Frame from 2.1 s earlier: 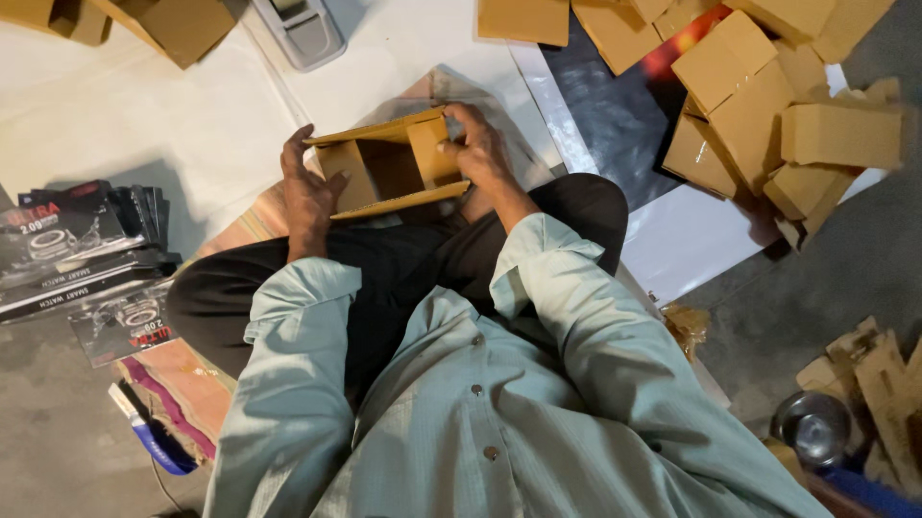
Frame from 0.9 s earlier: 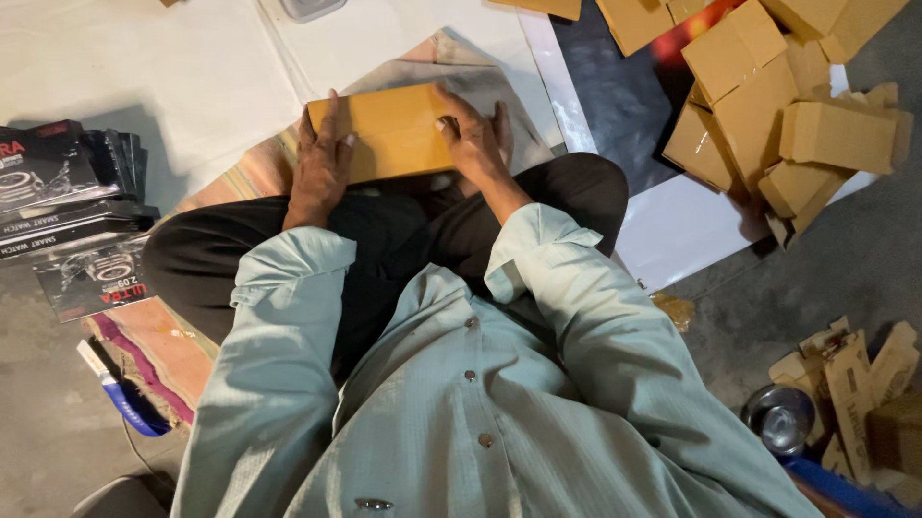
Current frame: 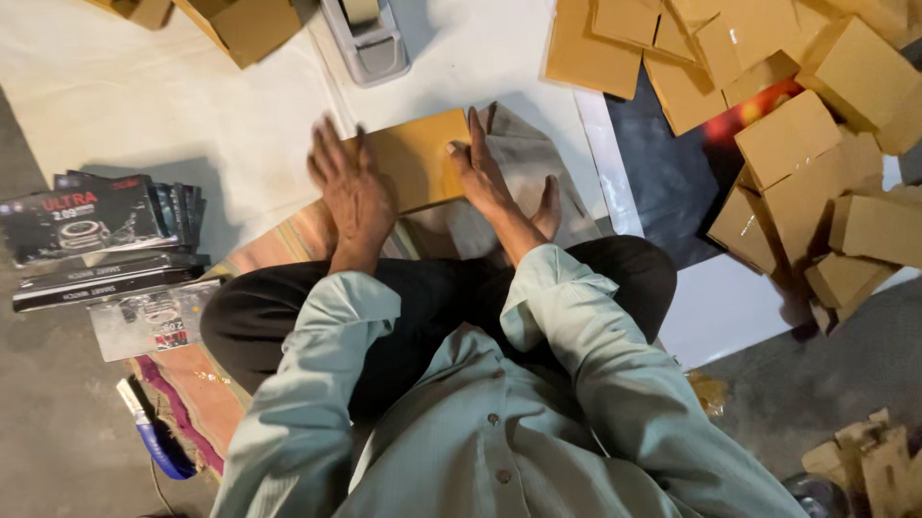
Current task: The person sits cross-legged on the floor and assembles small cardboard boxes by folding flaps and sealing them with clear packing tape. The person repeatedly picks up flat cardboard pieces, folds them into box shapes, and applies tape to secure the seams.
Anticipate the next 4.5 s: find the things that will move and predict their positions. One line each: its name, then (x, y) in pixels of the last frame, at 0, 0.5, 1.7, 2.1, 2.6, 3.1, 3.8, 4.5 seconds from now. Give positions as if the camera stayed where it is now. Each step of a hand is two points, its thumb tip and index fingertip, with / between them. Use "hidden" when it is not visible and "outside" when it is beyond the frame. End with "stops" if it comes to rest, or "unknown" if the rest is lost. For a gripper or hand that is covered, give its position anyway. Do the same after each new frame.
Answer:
small brown cardboard box: (409, 163) (392, 170) (397, 187) (399, 193) (404, 212) stops
grey tape dispenser: (364, 29) (364, 29) (334, 40) (338, 46) (338, 46) (338, 46) (367, 53) (376, 86)
strip of clear tape: hidden hidden (345, 34) (358, 79) (364, 93) (375, 104) (386, 111) (394, 129)
left hand: (373, 169)/(359, 124) (342, 100)/(335, 72) (384, 130)/(361, 87) (382, 134)/(377, 114) (381, 154)/(383, 118) (366, 121)/(378, 88) (363, 118)/(375, 94) (393, 102)/(398, 118)
right hand: (452, 151)/(477, 112) (433, 161)/(449, 112) (345, 25)/(353, 41) (369, 85)/(371, 94) (371, 103)/(391, 81) (377, 115)/(398, 94) (393, 113)/(402, 99) (408, 133)/(417, 122)

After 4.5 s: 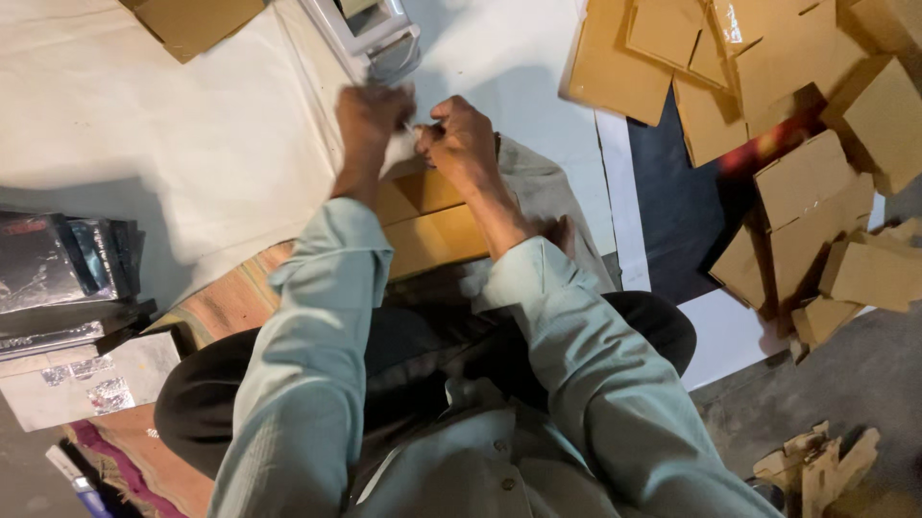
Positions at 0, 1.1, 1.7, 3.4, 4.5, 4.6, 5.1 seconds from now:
small brown cardboard box: (421, 217) (435, 230) (427, 230) (428, 216) (444, 216) (454, 222) (462, 252)
strip of clear tape: (411, 122) (416, 223) (442, 248) (443, 226) (457, 236) (474, 246) (483, 301)
left hand: (413, 89)/(414, 108) (391, 215)/(386, 196) (427, 264)/(414, 240) (398, 223)/(354, 240) (377, 247)/(362, 207) (395, 267)/(374, 220) (436, 313)/(381, 264)
right hand: (430, 131)/(440, 118) (435, 218)/(431, 166) (462, 233)/(462, 192) unknown

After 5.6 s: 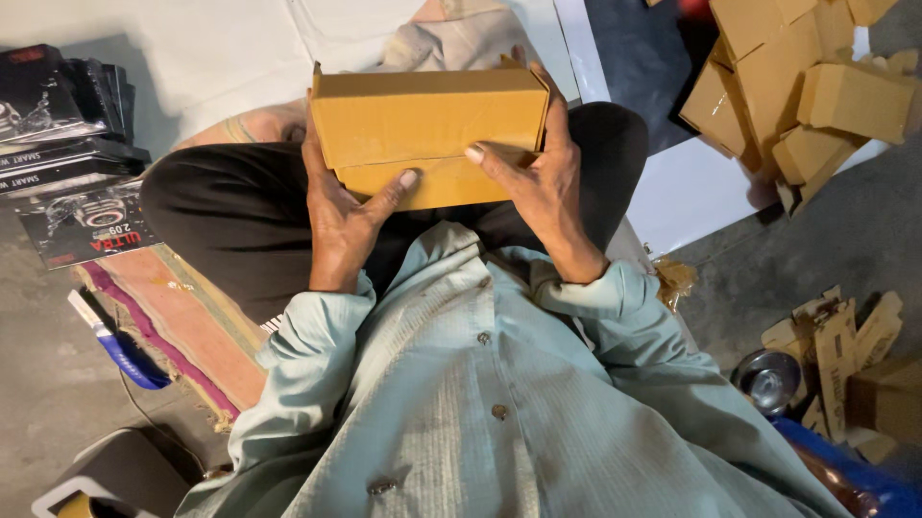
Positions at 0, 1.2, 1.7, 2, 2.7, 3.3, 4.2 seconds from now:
small brown cardboard box: (429, 138) (423, 181) (414, 183) (413, 182) (406, 185) (427, 181) (399, 221)
strip of clear tape: (438, 155) (401, 195) (397, 206) (410, 188) (410, 199) (402, 186) hidden
left hand: (414, 179)/(333, 110) (361, 189)/(341, 172) (381, 217)/(321, 183) (388, 226)/(388, 209) (379, 206)/(374, 199) (426, 234)/(364, 159) (363, 276)/(354, 225)
right hand: (474, 154)/(532, 76) (401, 213)/(405, 203) (407, 210)/(411, 203) (442, 183)/(433, 172) (444, 190)/(447, 168) (422, 186)/(428, 185) (710, 266)/(713, 265)

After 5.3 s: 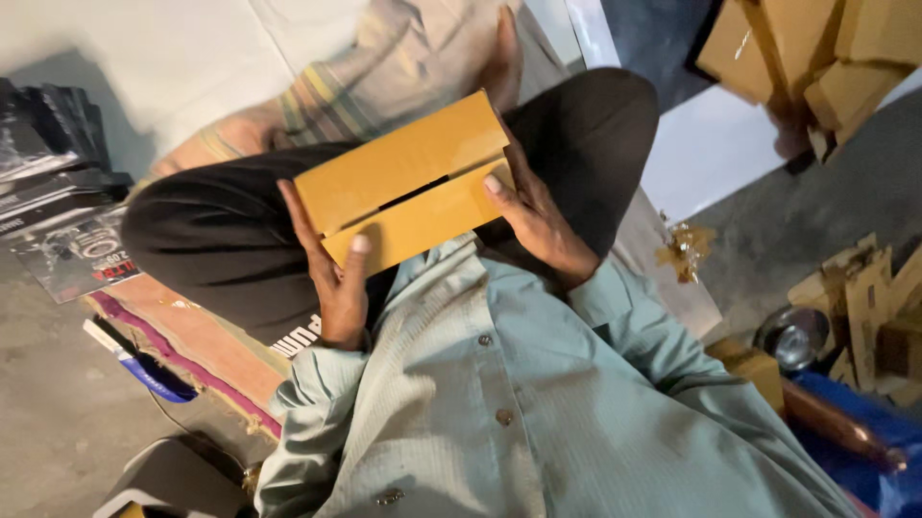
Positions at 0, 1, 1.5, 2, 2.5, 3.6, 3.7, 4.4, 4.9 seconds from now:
small brown cardboard box: (408, 187) (347, 57) (341, 28) (289, 0) outside outside outside (290, 23) (287, 26)
left hand: (360, 234)/(282, 180) (211, 69)/(206, 15) (209, 15)/(228, 9) outside/(187, 7) (150, 48)/outside (231, 20)/outside (242, 29)/outside outside outside
right hand: (496, 178)/(501, 119) outside outside outside outside outside outside (355, 30)/outside (351, 37)/outside

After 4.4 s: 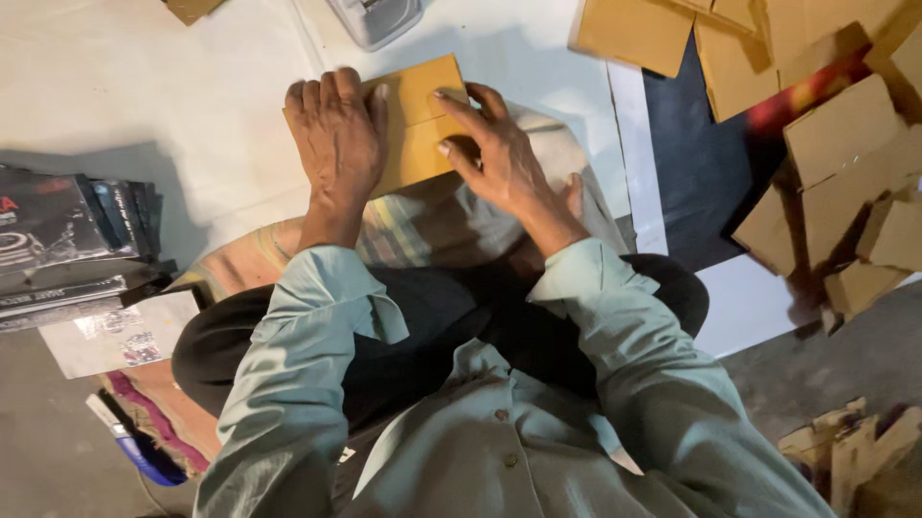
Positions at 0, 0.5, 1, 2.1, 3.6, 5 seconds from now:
small brown cardboard box: (392, 129) (390, 131) (379, 130) (360, 124) (359, 126) (381, 139)
grey tape dispenser: (375, 17) (375, 17) (375, 17) (375, 17) outside outside
strip of clear tape: hidden hidden hidden hidden (392, 12) (398, 41)
left hand: (380, 88)/(352, 85) (319, 57)/(326, 48) (317, 60)/(323, 50) (404, 67)/(382, 33) (452, 119)/(392, 39) (358, 22)/(380, 21)
right hand: (446, 143)/(442, 89) (441, 148)/(437, 99) (436, 138)/(429, 85) (424, 114)/(420, 74) (402, 15)/(410, 32) (418, 47)/(425, 57)

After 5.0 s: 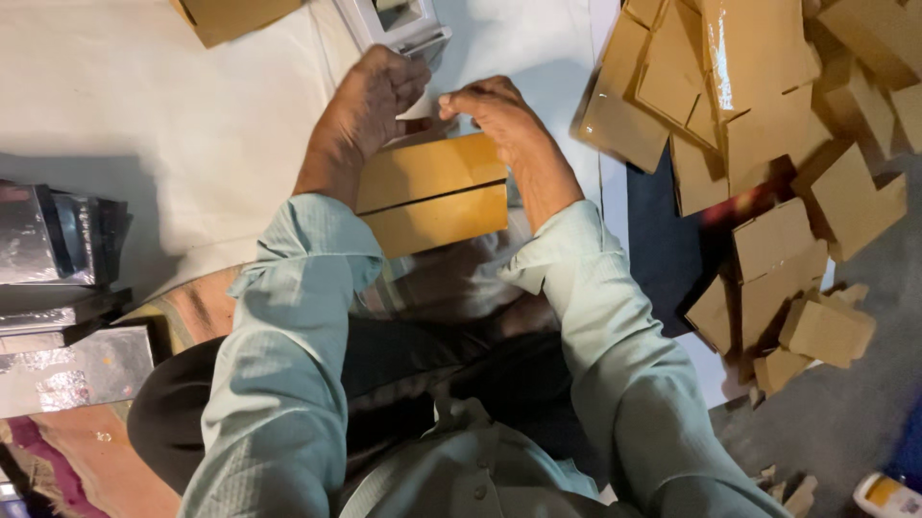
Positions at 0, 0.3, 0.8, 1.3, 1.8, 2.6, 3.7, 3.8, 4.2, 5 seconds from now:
strip of clear tape: (432, 86) (435, 87) (433, 90) (460, 77) (524, 177) hidden (426, 191) (427, 192) (429, 188) (413, 188)
left hand: (399, 62)/(418, 63) (426, 65)/(426, 64) (426, 65)/(423, 82) (452, 52)/(459, 58) (537, 228)/(544, 199) (450, 275)/(471, 229) (366, 210)/(393, 168) (366, 209)/(393, 168) (371, 210)/(397, 173) (382, 206)/(365, 187)
right hand: (452, 97)/(455, 106) (451, 107)/(449, 107) (443, 111)/(444, 118) (468, 95)/(470, 110) (503, 212)/(495, 197) (461, 216)/(461, 179) (460, 202)/(456, 187) (463, 198)/(452, 187) (448, 201)/(447, 200) (444, 188)/(452, 188)

